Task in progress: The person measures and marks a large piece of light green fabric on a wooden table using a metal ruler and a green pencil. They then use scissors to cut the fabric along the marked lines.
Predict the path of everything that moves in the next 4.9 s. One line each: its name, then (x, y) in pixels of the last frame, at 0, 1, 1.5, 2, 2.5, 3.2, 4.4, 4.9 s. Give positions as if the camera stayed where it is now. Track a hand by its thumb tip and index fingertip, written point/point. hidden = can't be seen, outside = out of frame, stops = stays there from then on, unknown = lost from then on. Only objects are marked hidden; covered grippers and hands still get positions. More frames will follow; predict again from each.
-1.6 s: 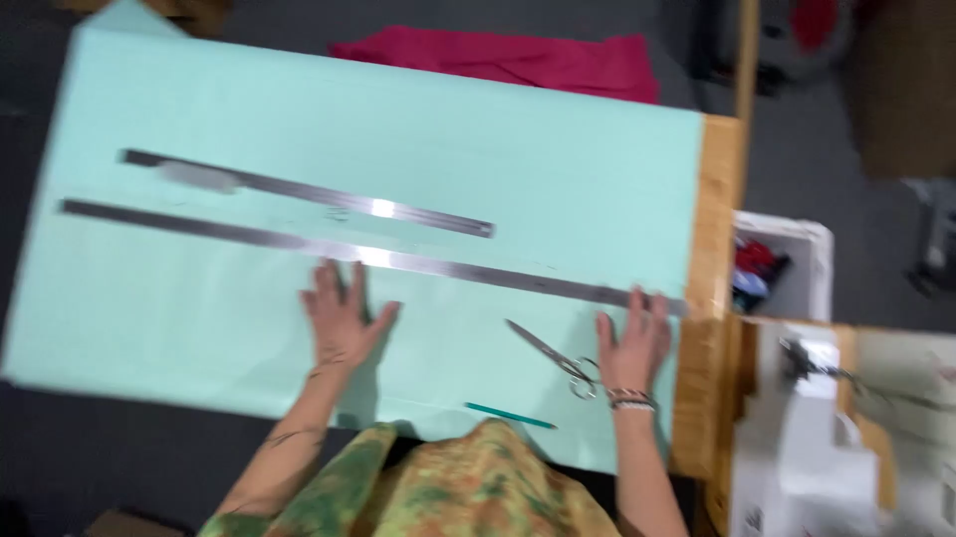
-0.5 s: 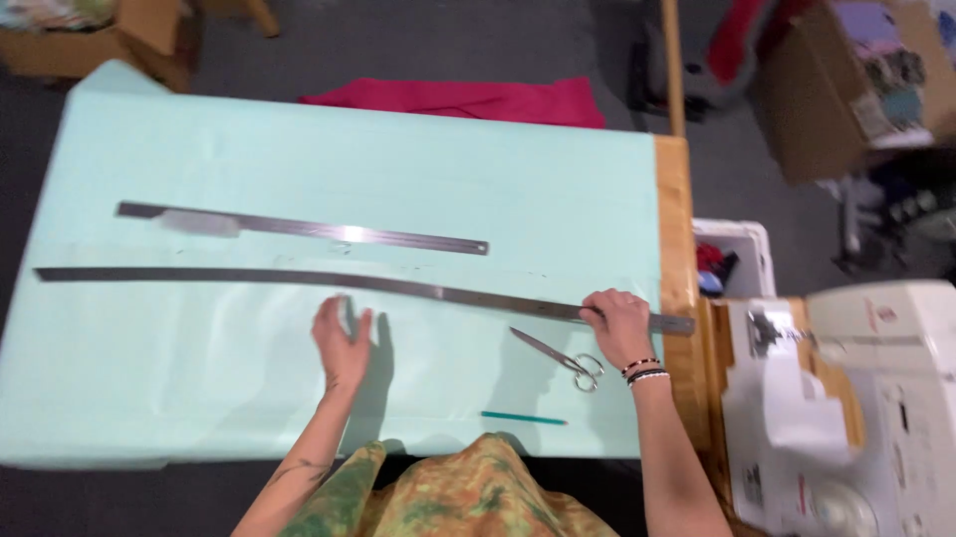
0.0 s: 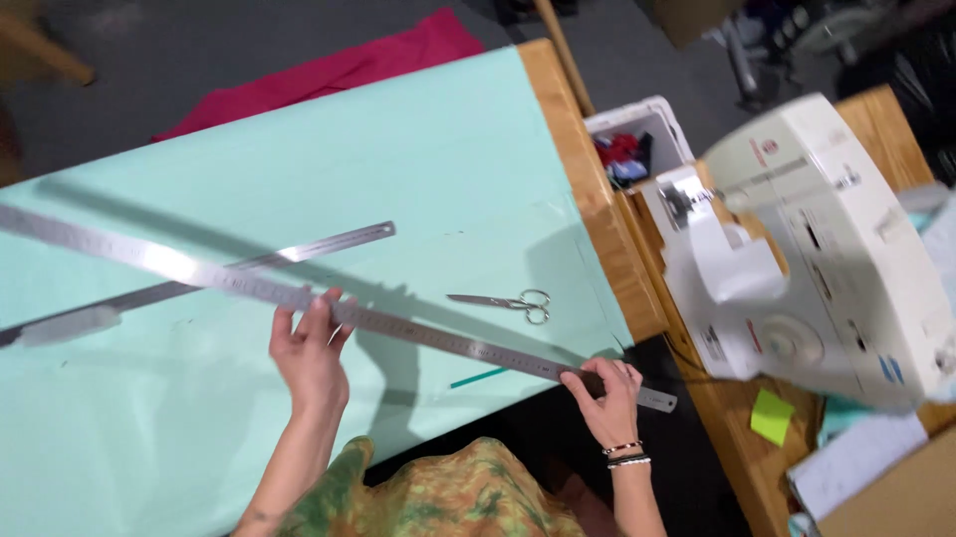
long metal ruler: (284, 295) (548, 230) (538, 223) (534, 222) (533, 193) (535, 201) (559, 189) (565, 192)
green pencil: (480, 376) (480, 376) (480, 376) (480, 376) (480, 376) (489, 373) (629, 395) (629, 387)
left hand: (318, 300)/(311, 294) (485, 293)/(466, 262) (353, 357)/(304, 335) (393, 384)/(348, 341) (410, 309)/(373, 270) (526, 239)/(508, 191) (560, 195)/(533, 134) (570, 193)/(546, 134)
right hand: (565, 376)/(581, 376) (614, 348)/(627, 345) (616, 348)/(626, 350) (616, 342)/(621, 346) (596, 324)/(608, 315) (505, 375)/(498, 346) (614, 381)/(626, 359) (618, 379)/(626, 353)

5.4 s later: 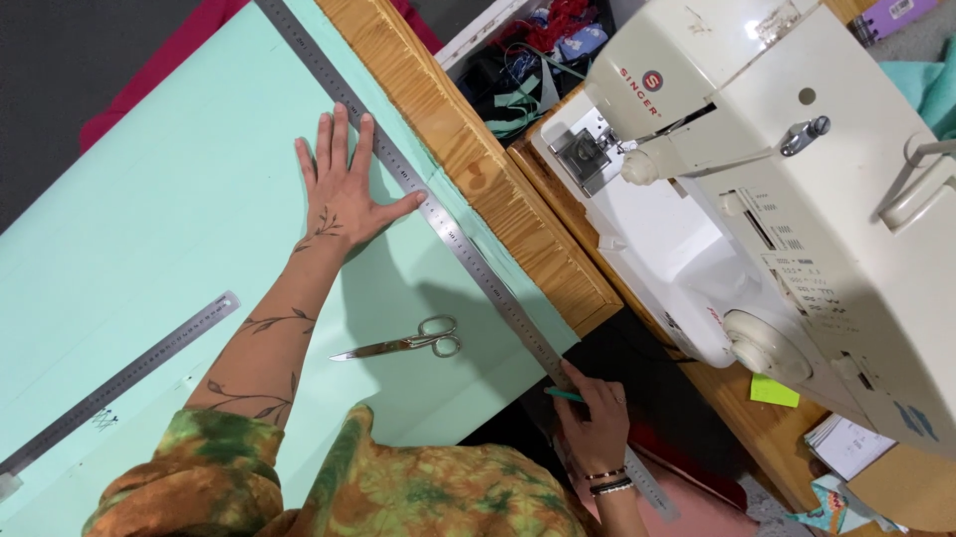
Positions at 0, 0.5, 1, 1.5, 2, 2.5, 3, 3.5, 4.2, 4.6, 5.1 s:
long metal ruler: (424, 201) (436, 205) (444, 193) (469, 219) (478, 231) (477, 232) (476, 231) (480, 234) (476, 232) (447, 206) (421, 179)
green pencil: (577, 397) (575, 392) (584, 374) (591, 371) (593, 374) (590, 374) (590, 372) (570, 399) (534, 386) (529, 378) (508, 290)
left hand: (423, 196)/(366, 114) (436, 208)/(369, 106) (447, 196)/(377, 99) (452, 196)/(380, 103) (452, 193)/(384, 106) (423, 168)/(380, 108) (429, 170)/(411, 119) (453, 217)/(409, 120) (453, 228)/(409, 118) (445, 225)/(402, 118) (434, 194)/(398, 115)
right hand: (559, 394)/(564, 364) (564, 386)/(569, 359) (574, 369)/(577, 346) (578, 365)/(583, 347) (565, 364)/(585, 353) (562, 363)/(582, 356) (563, 361)/(580, 354) (557, 369)/(574, 359) (516, 369)/(548, 349) (517, 372)/(539, 347) (498, 273)/(501, 231)

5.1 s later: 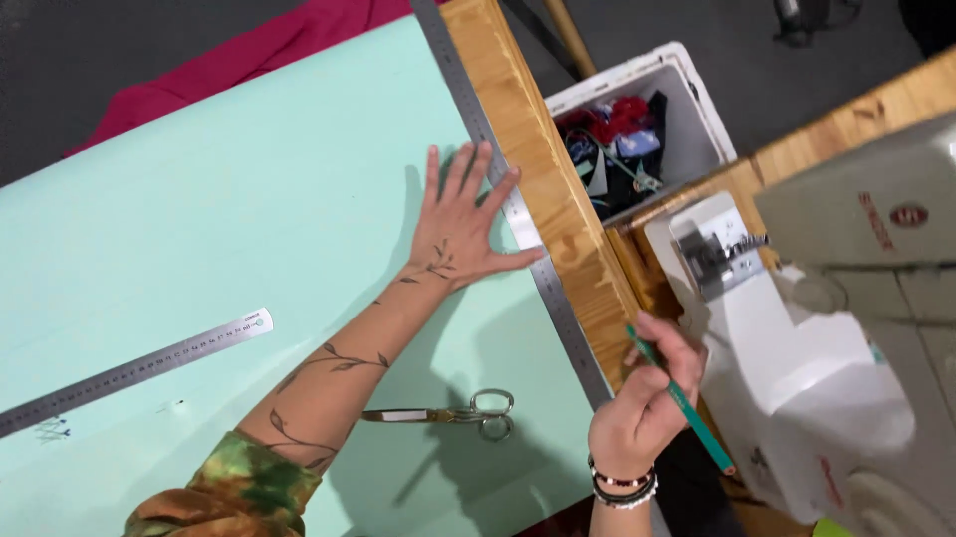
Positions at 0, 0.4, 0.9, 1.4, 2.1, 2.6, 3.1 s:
long metal ruler: (526, 236) (517, 220) (526, 223) (528, 218) (517, 171) (505, 140) (515, 143)
green pencil: (680, 398) (605, 234) (553, 243) (533, 248) (486, 201) (478, 156) (473, 148)
left hand: (542, 256)/(521, 166) (520, 225)/(490, 128) (506, 187)/(494, 140) (475, 97)/(500, 85) (484, 68)/(492, 14) (474, 35)/(491, 46) outside
right hand: (663, 373)/(645, 320) (555, 234)/(569, 226) (520, 236)/(527, 240) (512, 238)/(511, 241) (481, 178)/(467, 180) (464, 138)/(461, 146) (458, 138)/(462, 136)

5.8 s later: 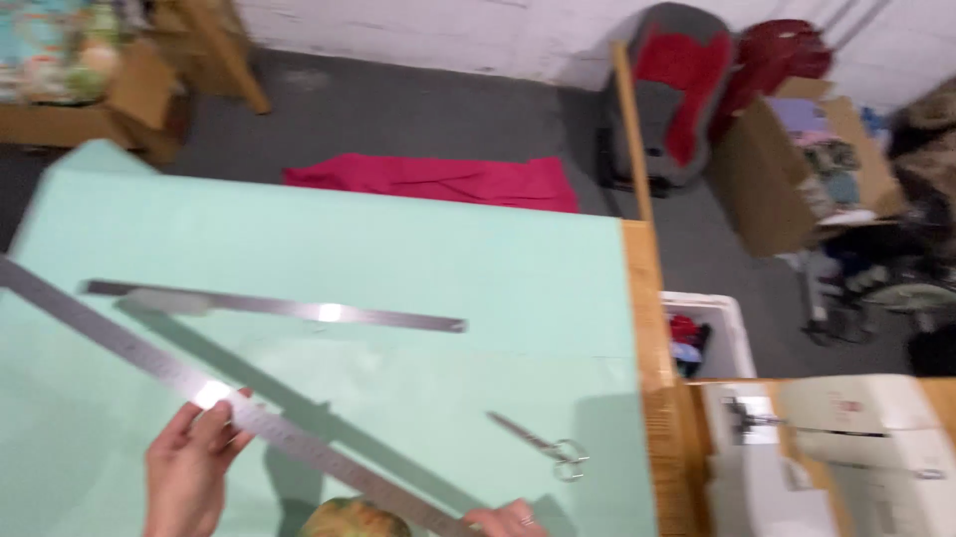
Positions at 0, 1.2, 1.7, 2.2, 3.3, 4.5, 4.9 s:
long metal ruler: (187, 382) (322, 249) (379, 211) (432, 200) (507, 212) (523, 219) (526, 218)
green pencil: hidden (534, 264) (524, 242) (618, 252) (631, 258) stops
left hand: (225, 406)/(230, 409) (247, 247)/(250, 244) unknown
right hand: outside/(462, 527) (524, 288)/(536, 266) (526, 247)/(529, 229) (613, 252)/(619, 247) (620, 249)/(628, 250) stops

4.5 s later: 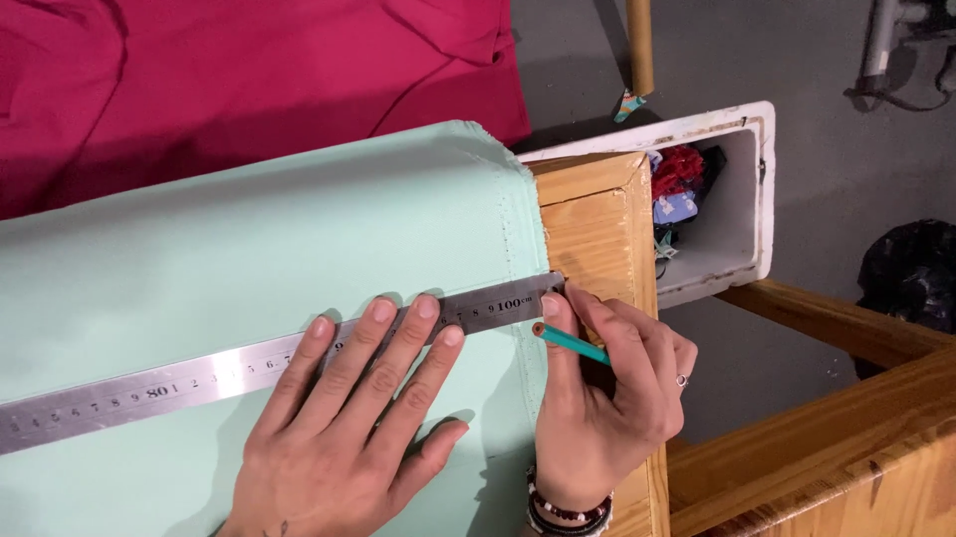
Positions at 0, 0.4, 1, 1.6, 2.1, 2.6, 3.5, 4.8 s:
long metal ruler: (60, 415) (73, 405) outside outside outside outside outside hidden
green pencil: (587, 349) (588, 347) (681, 241) (637, 260) (633, 292) (628, 275) (622, 285) hidden
left hand: (467, 420)/(453, 327) (467, 418)/(454, 324) (458, 419)/(446, 324) (452, 404)/(443, 315) (454, 408)/(442, 316) (446, 405)/(427, 317) (428, 415)/(406, 327) outside
right hand: (551, 297)/(571, 300) (567, 302)/(580, 302) (565, 277)/(595, 256) (520, 282)/(547, 269) (503, 283)/(525, 279) (505, 280)/(530, 272) (505, 287)/(537, 279) unknown

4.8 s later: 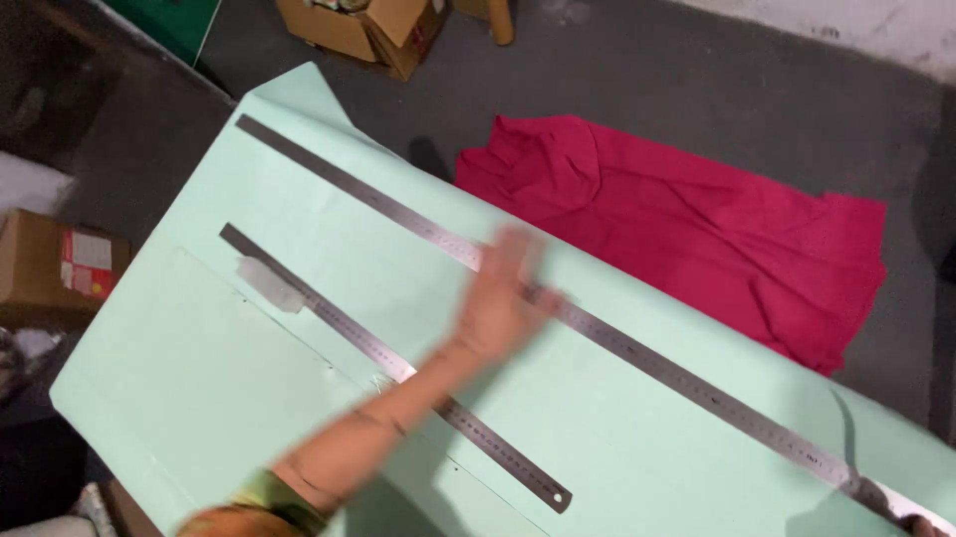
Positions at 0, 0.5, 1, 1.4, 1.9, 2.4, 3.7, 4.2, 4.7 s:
long metal ruler: hidden (450, 234) (384, 212) (297, 189) (268, 148) (267, 147) (330, 323) outside outside
green pencil: hidden hidden hidden (233, 56) (224, 63) (227, 55) (435, 385) outside outside
left hand: (555, 298)/(543, 243) (329, 166)/(289, 140) (295, 177)/(275, 135) (273, 174)/(252, 139) (270, 182)/(256, 141) (268, 182)/(257, 142) unknown

